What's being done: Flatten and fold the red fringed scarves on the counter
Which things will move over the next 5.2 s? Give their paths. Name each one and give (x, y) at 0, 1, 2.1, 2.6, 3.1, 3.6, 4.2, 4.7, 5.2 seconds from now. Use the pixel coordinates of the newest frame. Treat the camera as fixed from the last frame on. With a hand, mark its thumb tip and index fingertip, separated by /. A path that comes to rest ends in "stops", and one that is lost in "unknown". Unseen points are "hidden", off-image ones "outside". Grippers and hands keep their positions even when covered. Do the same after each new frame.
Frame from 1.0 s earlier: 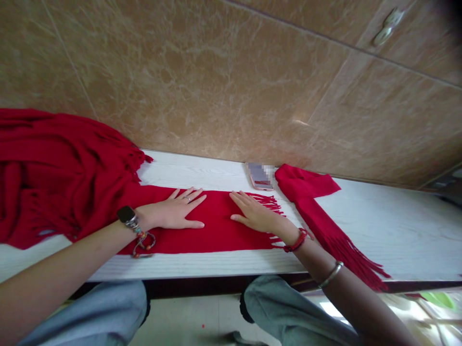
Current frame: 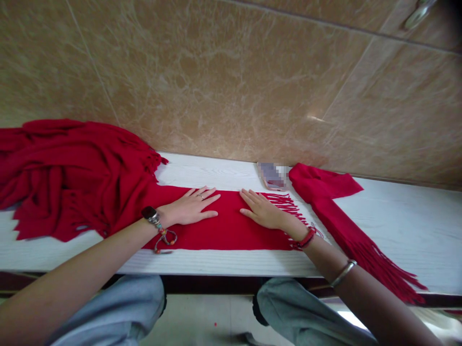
red fringed scarf: (225, 219) (220, 220) (213, 209) (215, 209) (214, 212) (218, 209) stops
left hand: (216, 214)/(219, 195) (214, 235)/(220, 217) (207, 235)/(209, 237) (207, 238)/(207, 238) (202, 241)/(208, 246) (199, 231)/(205, 234) (199, 234)/(206, 234) (217, 239)/(228, 240) (218, 236)/(224, 238)
right hand: (240, 210)/(238, 194) (240, 228)/(231, 211) (231, 240)/(232, 244) (231, 236)/(234, 245) (257, 240)/(248, 240) (278, 217)/(269, 220) (293, 224)/(289, 230) (268, 240)/(260, 239) (257, 234)/(254, 237)

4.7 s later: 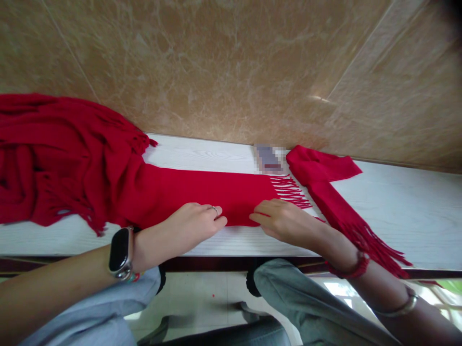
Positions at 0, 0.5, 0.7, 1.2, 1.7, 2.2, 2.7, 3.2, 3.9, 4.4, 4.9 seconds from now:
red fringed scarf: (212, 192) (211, 191) (211, 190) (211, 192) (209, 190) (204, 194) (200, 193) (203, 191) (196, 191) stops
left hand: (208, 222)/(220, 223) (209, 219)/(216, 221) (218, 224)/(219, 220) (214, 223)/(218, 226) (213, 222)/(214, 221) (194, 219)/(194, 220) (181, 219)/(183, 219) (178, 217)/(179, 218) (161, 214)/(165, 218) (157, 218)/(160, 222) (160, 216)/(159, 219)
right hand: (261, 223)/(253, 222) (249, 217)/(247, 220) (250, 216)/(251, 222) (252, 219)/(254, 225) (237, 220)/(237, 226) (210, 227)/(212, 223) (208, 221)/(212, 223) (198, 218)/(200, 221) (188, 220)/(192, 224) (183, 226)/(187, 224) (178, 219)/(182, 222)

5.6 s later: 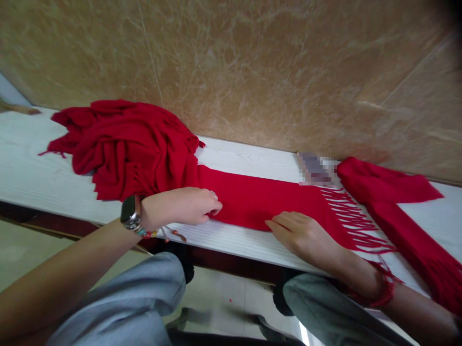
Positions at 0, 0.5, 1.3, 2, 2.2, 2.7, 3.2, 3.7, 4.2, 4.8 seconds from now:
red fringed scarf: (247, 201) (264, 204) (251, 201) (240, 197) (241, 197) (248, 199) (281, 179) (289, 205) (294, 211) (269, 186)
left hand: (207, 212)/(210, 219) (238, 227)/(240, 228) (232, 174)/(237, 171) (241, 176)/(240, 176) (243, 175)/(244, 176) (258, 179)/(258, 176) (311, 149)/(304, 147) (346, 183)/(349, 184) (350, 207)/(345, 203) (272, 211)/(285, 215)
right hand: (275, 229)/(268, 228) (320, 240)/(303, 236) (274, 231)/(268, 231) (246, 225)/(246, 230) (247, 226)/(247, 231) (265, 226)/(263, 232) (341, 216)/(323, 214) (394, 244)/(373, 229) (381, 242)/(364, 234) (376, 238)/(361, 238)

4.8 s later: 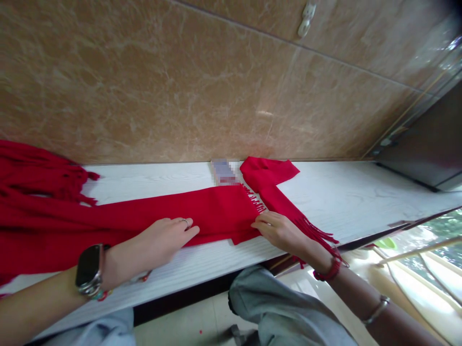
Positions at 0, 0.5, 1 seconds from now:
red fringed scarf: (170, 211) (157, 210) (160, 231)
left hand: (178, 236)/(195, 233) (83, 209)/(95, 208) unknown

